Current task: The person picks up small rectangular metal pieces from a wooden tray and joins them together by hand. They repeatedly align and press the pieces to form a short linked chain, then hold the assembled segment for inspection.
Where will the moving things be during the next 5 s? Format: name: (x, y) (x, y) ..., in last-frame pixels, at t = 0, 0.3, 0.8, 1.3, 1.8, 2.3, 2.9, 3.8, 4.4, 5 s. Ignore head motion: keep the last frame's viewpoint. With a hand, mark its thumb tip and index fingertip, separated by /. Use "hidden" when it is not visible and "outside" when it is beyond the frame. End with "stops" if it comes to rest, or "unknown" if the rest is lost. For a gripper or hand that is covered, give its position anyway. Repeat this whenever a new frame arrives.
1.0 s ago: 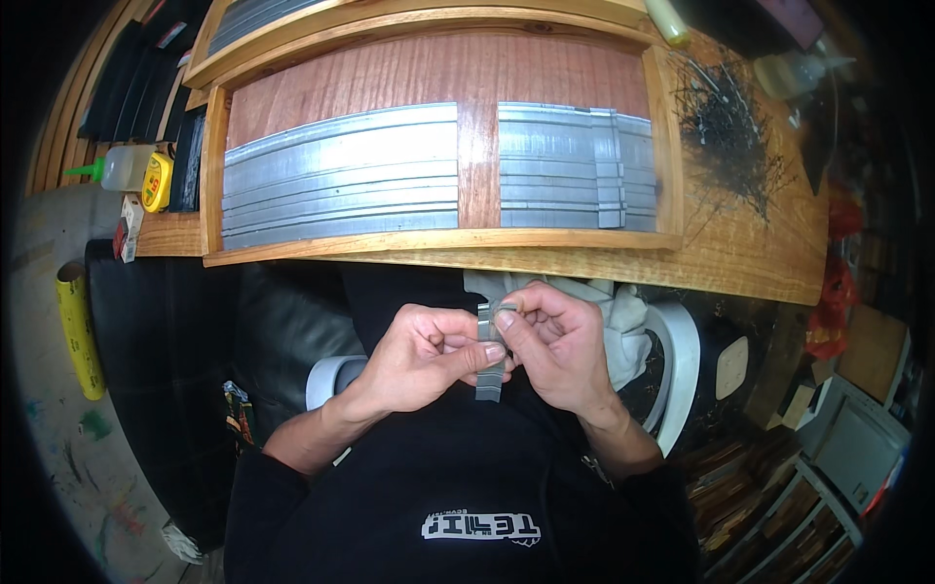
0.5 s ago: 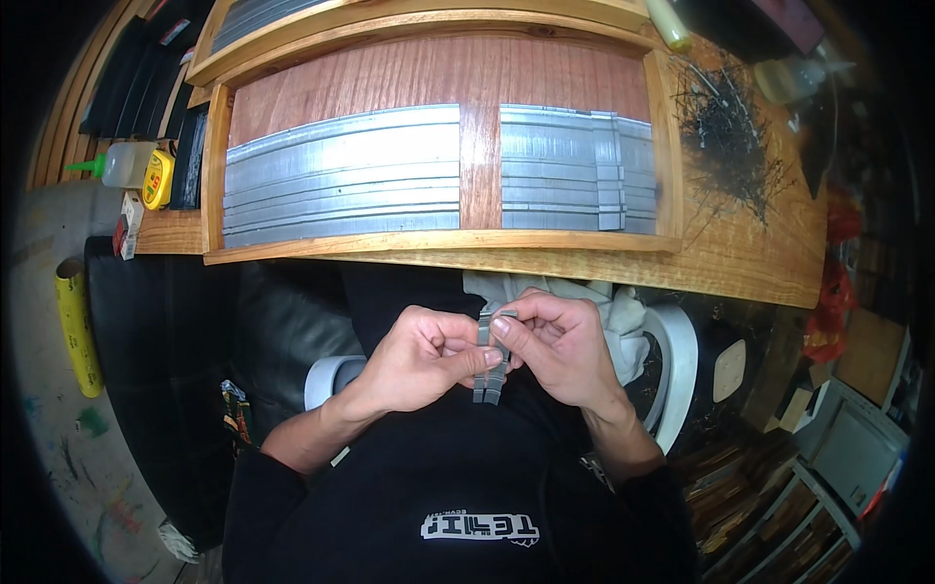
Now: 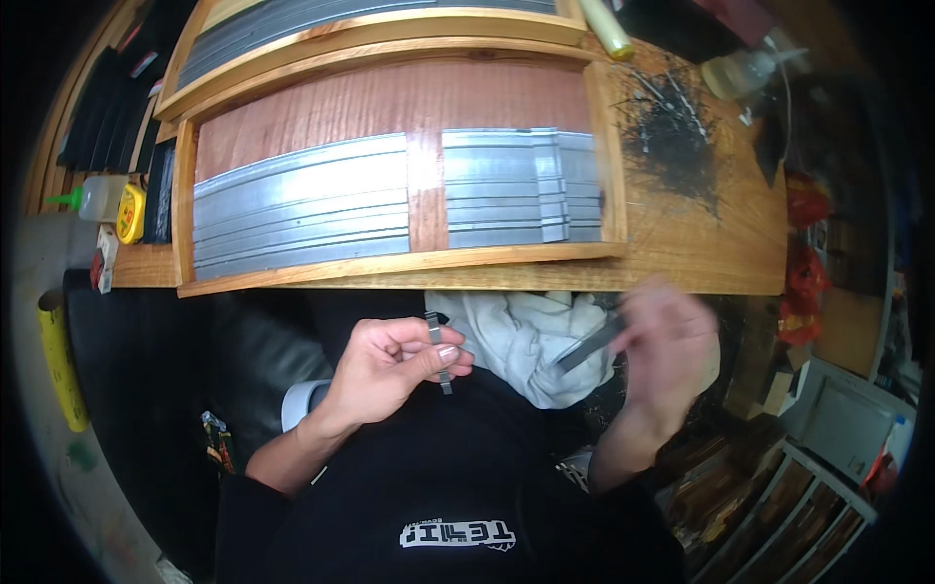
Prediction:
grey segmented metal strip: (440, 353) (452, 342) (450, 324) (449, 344) (448, 359) (448, 369) stops
grey segmented metal strip: (590, 345) (583, 338) (469, 328) (458, 345) (457, 360) (458, 370) stops
left hand: (453, 350)/(463, 341) (466, 350)/(477, 341) (455, 315)/(479, 292) (465, 341)/(475, 338) (462, 354)/(473, 346) (463, 362)/(472, 363) stops
right hand: (636, 295)/(628, 302) (604, 310)/(601, 305) (457, 334)/(450, 316) (457, 318)/(447, 318) (455, 331)/(443, 326) (454, 340)/(449, 312) (449, 346)/(447, 317) (452, 343)/(452, 318) (458, 344)/(453, 335) (462, 339)/(459, 336)

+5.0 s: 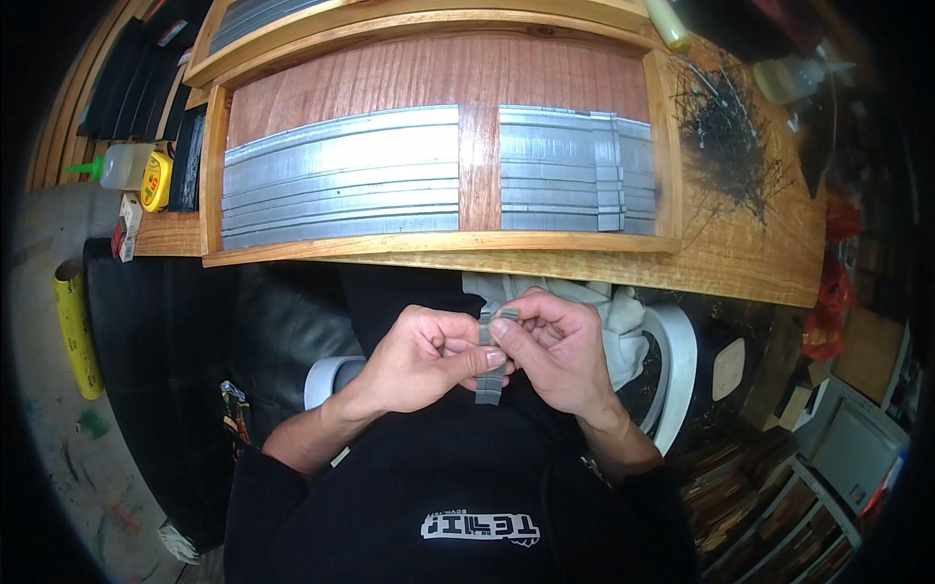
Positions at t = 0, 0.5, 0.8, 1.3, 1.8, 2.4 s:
grey segmented metal strip: (484, 355) (480, 331) (507, 334) (510, 322) (489, 328) (488, 350)
grey segmented metal strip: (498, 358) (687, 305) (536, 339) (534, 327) (500, 328) (499, 350)
left hand: (498, 354)/(504, 355) (497, 335)/(505, 328) (514, 345)/(531, 321) (498, 341)/(514, 328) (505, 321)/(514, 318) (504, 349)/(515, 341)
right hand: (500, 324)/(497, 321) (721, 282)/(716, 276) (522, 347)/(524, 331) (507, 330)/(508, 314) (499, 296)/(491, 296) (498, 320)/(492, 297)

